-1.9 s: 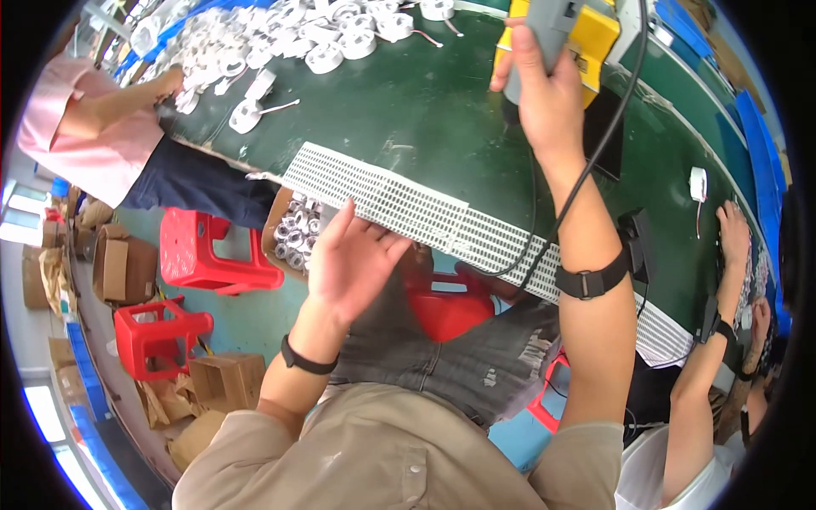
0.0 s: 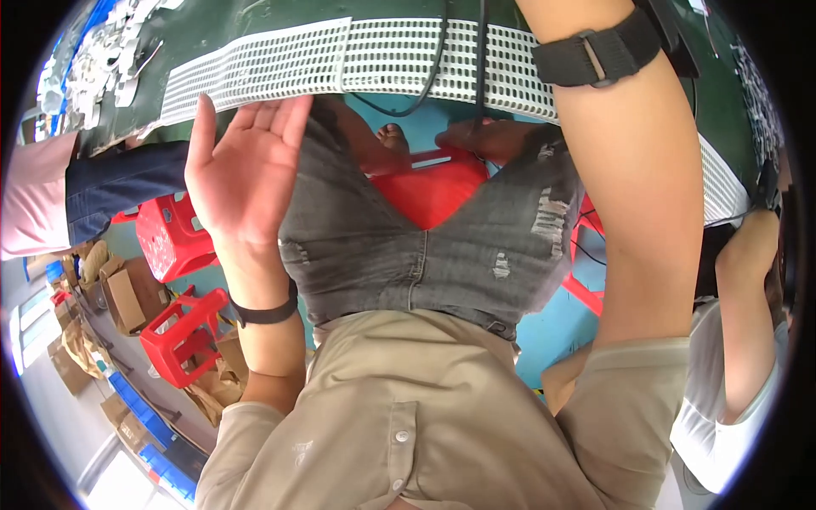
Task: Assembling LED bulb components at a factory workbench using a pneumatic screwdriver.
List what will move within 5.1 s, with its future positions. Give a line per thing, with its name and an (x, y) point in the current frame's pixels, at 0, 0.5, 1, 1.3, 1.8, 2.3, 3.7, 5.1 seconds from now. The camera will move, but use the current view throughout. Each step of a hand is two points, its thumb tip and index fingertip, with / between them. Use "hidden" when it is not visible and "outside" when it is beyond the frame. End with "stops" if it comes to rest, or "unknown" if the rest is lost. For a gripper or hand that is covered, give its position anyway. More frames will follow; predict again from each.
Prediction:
left hand: (198, 106)/(265, 69) (166, 111)/(190, 84) (149, 141)/(211, 109) (209, 103)/(308, 72) (121, 195)/(128, 160) outside outside outside

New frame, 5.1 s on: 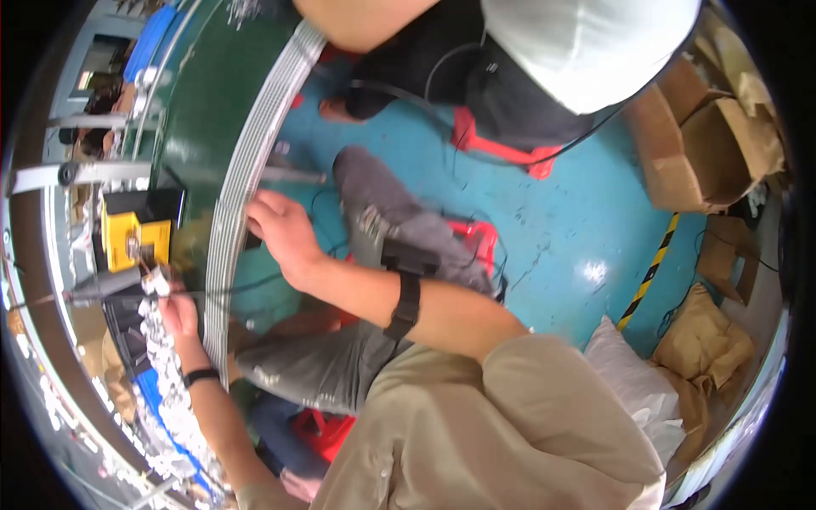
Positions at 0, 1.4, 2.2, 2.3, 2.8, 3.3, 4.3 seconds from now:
gray electric screwdriver: (102, 287) (102, 287) (114, 279) (114, 277) (73, 240) (74, 242) (88, 274)
white round bulb housing with wire: (158, 283) (194, 283) (204, 265) (204, 264) (204, 261) (206, 260) (199, 271)
left hand: (162, 296)/(157, 268) (185, 279)/(186, 261) (195, 262)/(201, 245) (195, 261)/(201, 245) (197, 262)/(199, 242) (200, 264)/(201, 241) (192, 270)/(197, 250)
right hand: (249, 200)/(237, 190) (266, 234)/(263, 202) (135, 289)/(119, 260) (135, 287)/(122, 259) (77, 244)/(87, 230) (82, 247)/(91, 233) (99, 289)/(115, 258)

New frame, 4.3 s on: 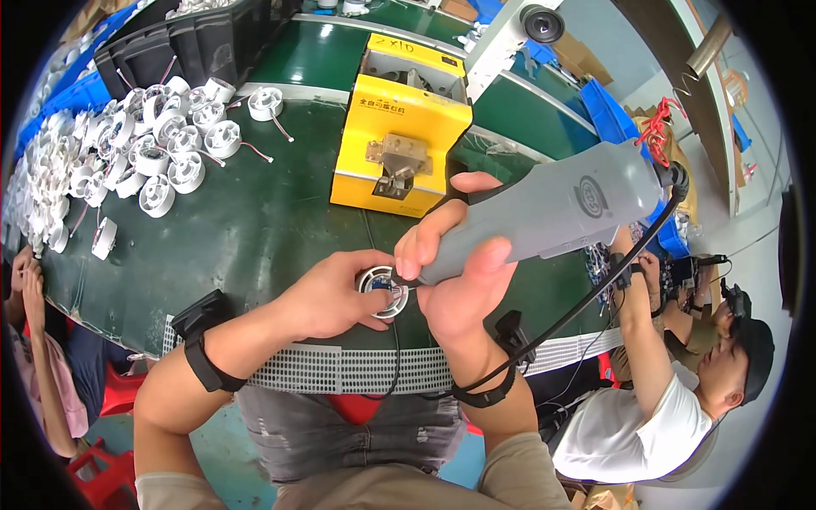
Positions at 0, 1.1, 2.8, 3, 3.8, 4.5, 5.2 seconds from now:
gray electric screwdriver: (542, 214) (615, 82) (513, 75) (516, 77) (518, 79) (547, 197) (520, 202)
right hand: (511, 250)/(455, 175) (604, 56)/(590, 38) (477, 62)/(454, 68) (480, 61)/(456, 67) (478, 66)/(455, 75) (514, 193)/(467, 159) (449, 214)/(431, 179)

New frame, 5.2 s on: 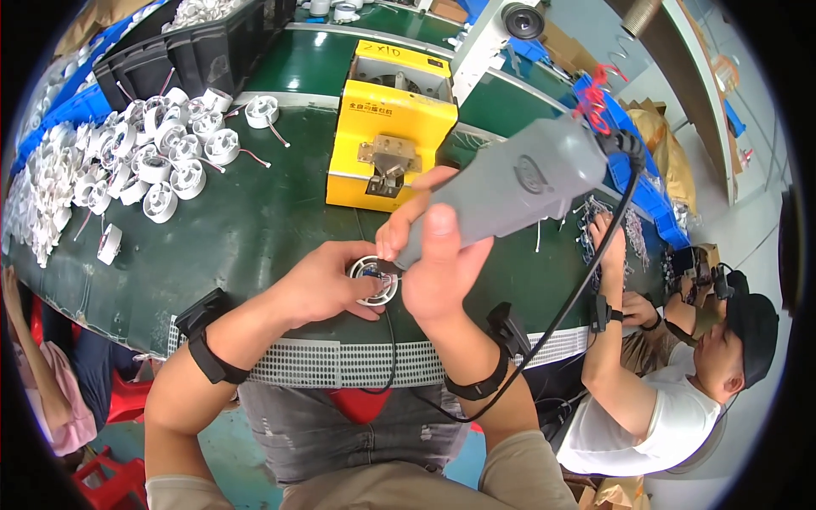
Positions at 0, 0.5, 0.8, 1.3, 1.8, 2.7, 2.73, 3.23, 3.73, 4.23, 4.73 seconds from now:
gray electric screwdriver: (504, 191) (465, 168) (408, 144) (408, 144) (408, 144) (408, 144) (408, 144) (408, 144) (408, 144) (408, 144) (516, 90)
white round bulb housing with wire: (374, 280) (335, 248) (213, 153) (240, 188) stops
white round bulb housing with wire: (540, 204) (540, 204) (556, 190) (499, 188) (373, 283) (359, 232) (360, 231) (361, 229) (367, 223) (368, 225) (369, 246)
left hand: (385, 283)/(392, 265) (339, 248)/(346, 227) (226, 165)/(202, 132) (351, 226)/(353, 217) (391, 273)/(399, 271) (355, 193)/(376, 209) (353, 190)/(375, 205) (350, 195)/(371, 199) (361, 204)/(376, 188) (376, 224)/(389, 194) (377, 249)/(387, 230)
right hand: (435, 205)/(420, 176) (494, 203)/(428, 149) (529, 172)/(554, 182) (479, 203)/(506, 172) (375, 218)/(428, 155) (388, 241)/(411, 222) (368, 249)/(385, 227) (366, 235)/(375, 223) (370, 222)/(383, 211) (409, 200)/(430, 186) (493, 91)/(481, 73)

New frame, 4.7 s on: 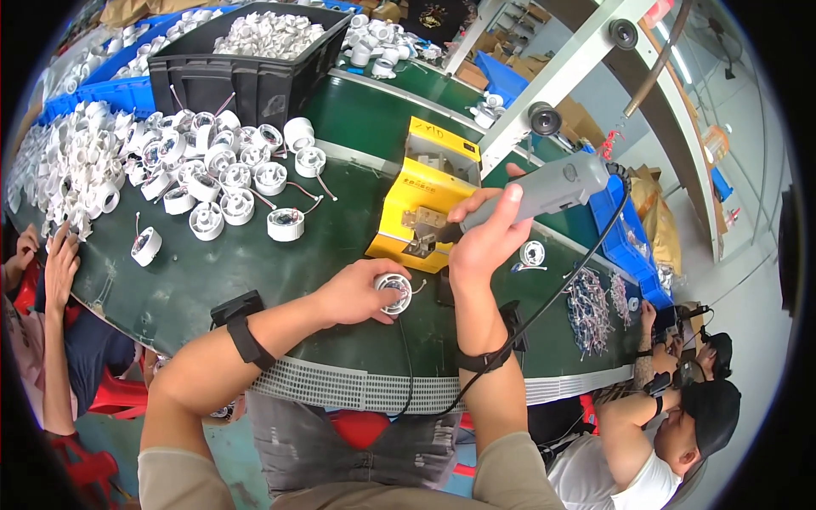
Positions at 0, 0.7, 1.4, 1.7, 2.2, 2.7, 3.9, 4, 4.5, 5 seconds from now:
gray electric screwdriver: (535, 194) (516, 183) (525, 221) (509, 242) (490, 238) (548, 238) (470, 215) stops
white round bulb housing with wire: (393, 293) (390, 294) (390, 294) (390, 292) (390, 291) (285, 207) (321, 220) (335, 231) (341, 246) (344, 251)
left hand: (400, 297)/(409, 282) (399, 295)/(405, 282) (398, 300)/(405, 283) (400, 296)/(405, 282) (399, 293)/(404, 283) (290, 207)/(285, 172) (322, 244)/(309, 194) (342, 250)/(321, 206) (350, 262)/(336, 194) (351, 265)/(331, 191)
right hand: (516, 186)/(507, 166) (497, 177)/(485, 169) (502, 218)/(487, 198) (481, 248)/(467, 216) (460, 243)/(450, 217) (494, 242)/(480, 217) (343, 269)/(370, 241) (355, 264)/(367, 244) (361, 255)/(361, 242) (358, 255)/(357, 244)

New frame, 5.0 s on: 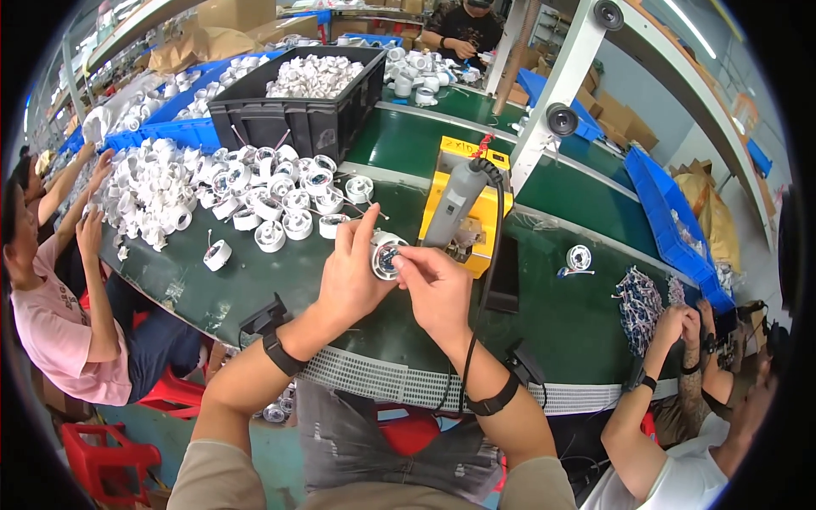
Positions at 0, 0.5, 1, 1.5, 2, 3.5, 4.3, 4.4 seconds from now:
gray electric screwdriver: (454, 204) (454, 204) (454, 204) (500, 209) (536, 184) (495, 215) (443, 203) (443, 203)
white round bulb housing with wire: (389, 258) (385, 258) (392, 260) (397, 280) (406, 287) (412, 283) (323, 222) (326, 225)
white round bulb housing with wire: (579, 258) (579, 258) (579, 258) (579, 258) (579, 258) (579, 258) (553, 241) (552, 241)
left hand: (398, 272)/(374, 205) (397, 267)/(376, 210) (392, 260)/(397, 238) (400, 273)/(404, 271) (409, 276)/(418, 272) (416, 276)/(424, 275) (327, 216)/(321, 207) (336, 224)/(330, 219)
right hand: (400, 260)/(400, 251) (397, 262)/(416, 242) (401, 262)/(407, 239) (461, 223)/(499, 203) (502, 187)/(510, 171) (441, 230)/(446, 207) (544, 242)/(568, 233) (541, 244)/(563, 234)

